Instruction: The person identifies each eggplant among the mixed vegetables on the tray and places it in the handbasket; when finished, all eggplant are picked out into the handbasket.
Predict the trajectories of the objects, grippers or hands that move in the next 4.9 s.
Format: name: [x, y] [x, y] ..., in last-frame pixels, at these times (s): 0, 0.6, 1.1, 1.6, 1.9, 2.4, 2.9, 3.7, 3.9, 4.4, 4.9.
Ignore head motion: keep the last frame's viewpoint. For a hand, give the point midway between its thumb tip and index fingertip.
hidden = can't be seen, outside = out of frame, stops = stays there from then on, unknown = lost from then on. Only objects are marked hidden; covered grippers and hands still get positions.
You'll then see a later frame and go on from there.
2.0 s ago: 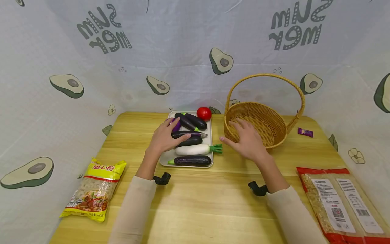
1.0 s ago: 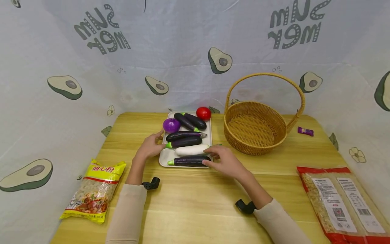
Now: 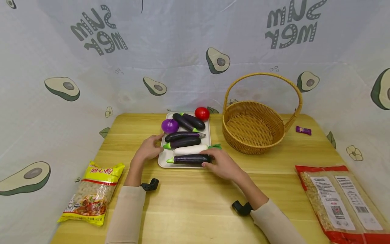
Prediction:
dark purple eggplant with green stem: [190, 159] [205, 145] [229, 128] [247, 120] stops
right hand: [208, 159] [224, 146] [249, 130] [265, 121] [267, 120] [266, 119] [265, 119] [256, 125] [246, 129] [217, 137] [205, 139]

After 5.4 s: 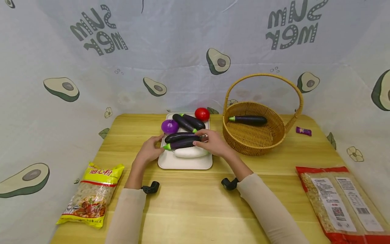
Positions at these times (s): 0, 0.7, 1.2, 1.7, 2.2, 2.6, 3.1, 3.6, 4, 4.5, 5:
dark purple eggplant with green stem: [184, 143] [184, 144] [184, 143] [188, 139] [202, 132] [222, 125] [246, 121] [248, 125] stops
right hand: [201, 140] [200, 142] [200, 141] [207, 138] [221, 132] [243, 126] [266, 122] stops

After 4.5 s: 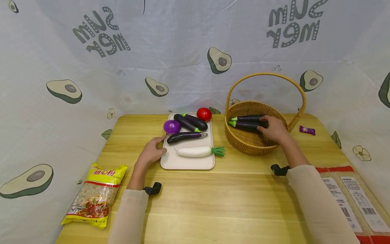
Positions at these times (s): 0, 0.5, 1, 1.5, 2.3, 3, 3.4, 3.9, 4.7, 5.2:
slender curved purple eggplant: [186, 136] [186, 136] [186, 136] [186, 136] [186, 136] [185, 136] [185, 136] [185, 137] [194, 132] [214, 122]
right hand: [267, 124] [268, 122] [252, 123] [230, 125] [213, 133] [208, 135] [205, 137] [202, 138] [212, 133] [232, 126]

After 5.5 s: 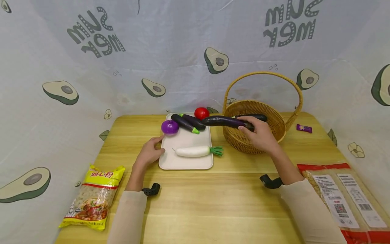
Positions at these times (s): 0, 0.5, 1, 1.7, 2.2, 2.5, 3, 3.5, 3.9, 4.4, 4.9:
slender curved purple eggplant: [226, 121] [248, 123] [250, 126] [248, 132] [244, 128] stops
right hand: [246, 123] [267, 123] [267, 128] [264, 131] [264, 127] [258, 124] [232, 127] [213, 129] [206, 129] [199, 130] [194, 130]

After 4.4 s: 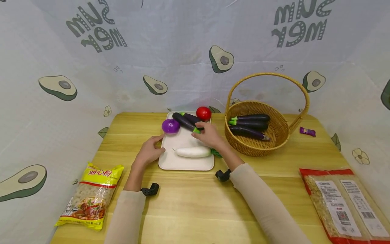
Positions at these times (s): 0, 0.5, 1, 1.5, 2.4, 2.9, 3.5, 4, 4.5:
dark purple eggplant with green stem: [185, 122] [183, 122] [184, 123] [189, 121] [223, 122] [248, 130] [252, 138] [253, 141] [256, 142]
right hand: [200, 130] [196, 130] [197, 130] [204, 129] [246, 127] [270, 134] [272, 140] [271, 141] [259, 132]

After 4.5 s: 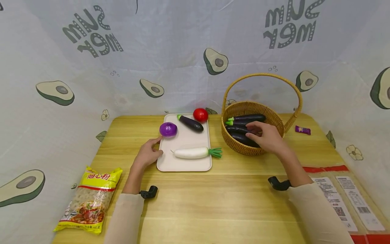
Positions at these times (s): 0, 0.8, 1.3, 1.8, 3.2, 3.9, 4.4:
dark purple eggplant with green stem: [191, 123] [191, 123] [191, 123] [191, 123] [190, 124] [206, 122] [232, 122]
right hand: [255, 132] [218, 126] [207, 126] [203, 126] [203, 125] [223, 123] [248, 124]

